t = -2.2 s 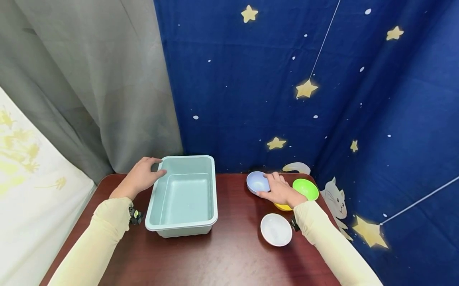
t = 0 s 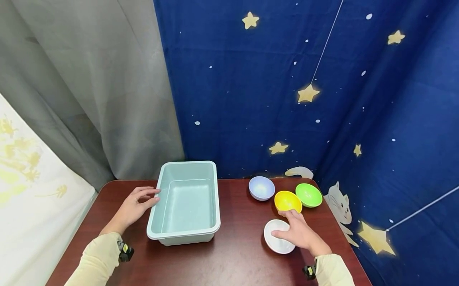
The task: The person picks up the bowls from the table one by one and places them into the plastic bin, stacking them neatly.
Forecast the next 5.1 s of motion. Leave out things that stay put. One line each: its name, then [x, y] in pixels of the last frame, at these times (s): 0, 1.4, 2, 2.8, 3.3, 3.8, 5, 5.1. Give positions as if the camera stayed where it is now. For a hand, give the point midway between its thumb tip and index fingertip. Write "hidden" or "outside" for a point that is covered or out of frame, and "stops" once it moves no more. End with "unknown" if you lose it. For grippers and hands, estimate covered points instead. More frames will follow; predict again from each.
white bowl: [280, 237] [277, 236] [276, 234] [276, 234] [275, 232] [273, 227] [272, 215] [272, 213]
pale teal plastic bin: [185, 203] [185, 203] [185, 203] [185, 203] [185, 203] [185, 203] [195, 202] [195, 201]
left hand: [154, 195] [154, 194] [154, 194] [154, 194] [154, 194] [154, 193] [163, 193] [164, 193]
right hand: [271, 223] [271, 231] [271, 233] [270, 234] [269, 232] [268, 227] [266, 214] [266, 212]

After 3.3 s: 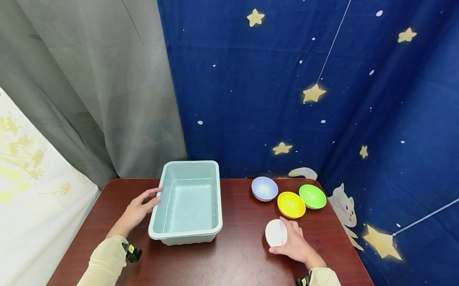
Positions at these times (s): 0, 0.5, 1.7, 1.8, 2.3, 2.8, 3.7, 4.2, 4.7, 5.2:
white bowl: [278, 234] [276, 229] [275, 216] [275, 215] [269, 210] [259, 203] [243, 193] [234, 189] [226, 184] [215, 181]
pale teal plastic bin: [187, 202] [187, 202] [197, 202] [197, 202] [199, 202] [199, 202] [199, 202] [202, 201] stops
left hand: [156, 194] [156, 193] [165, 193] [166, 193] [167, 193] [168, 193] [168, 194] [172, 195] stops
right hand: [272, 234] [271, 229] [269, 216] [269, 214] [263, 210] [253, 202] [236, 193] [227, 189] [218, 186] [208, 183]

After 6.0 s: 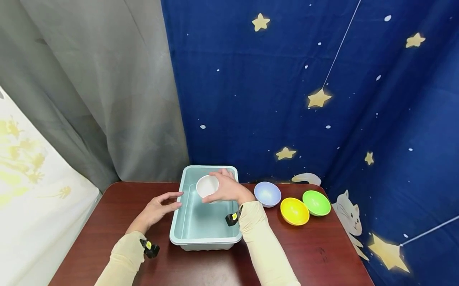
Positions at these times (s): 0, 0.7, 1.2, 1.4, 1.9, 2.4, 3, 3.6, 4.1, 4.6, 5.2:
white bowl: [209, 188] [205, 188] [205, 189] [203, 189] [202, 188] [202, 191] [202, 194] [203, 197] stops
right hand: [202, 188] [198, 189] [197, 189] [196, 188] [194, 188] [195, 191] [196, 194] [196, 198] stops

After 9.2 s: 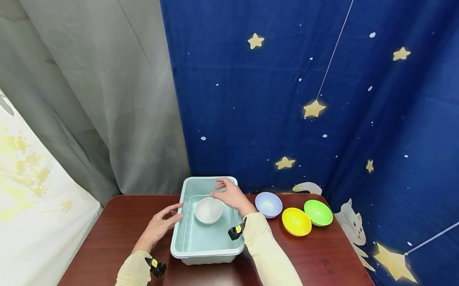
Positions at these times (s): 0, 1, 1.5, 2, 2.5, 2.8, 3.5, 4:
right hand: [209, 187] [231, 183] [244, 184] [251, 190] [256, 195] [260, 196] stops

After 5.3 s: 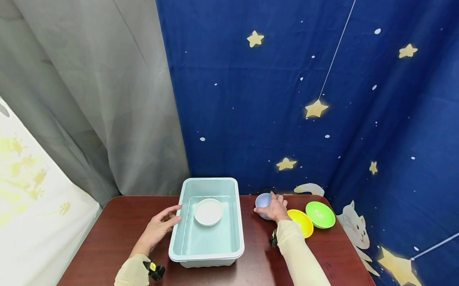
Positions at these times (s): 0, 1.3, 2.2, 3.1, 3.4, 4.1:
light blue bowl: [266, 205] [265, 205] [266, 202] [262, 194] [259, 191] [254, 189]
right hand: [260, 201] [259, 200] [259, 197] [254, 189] [251, 187] [246, 184]

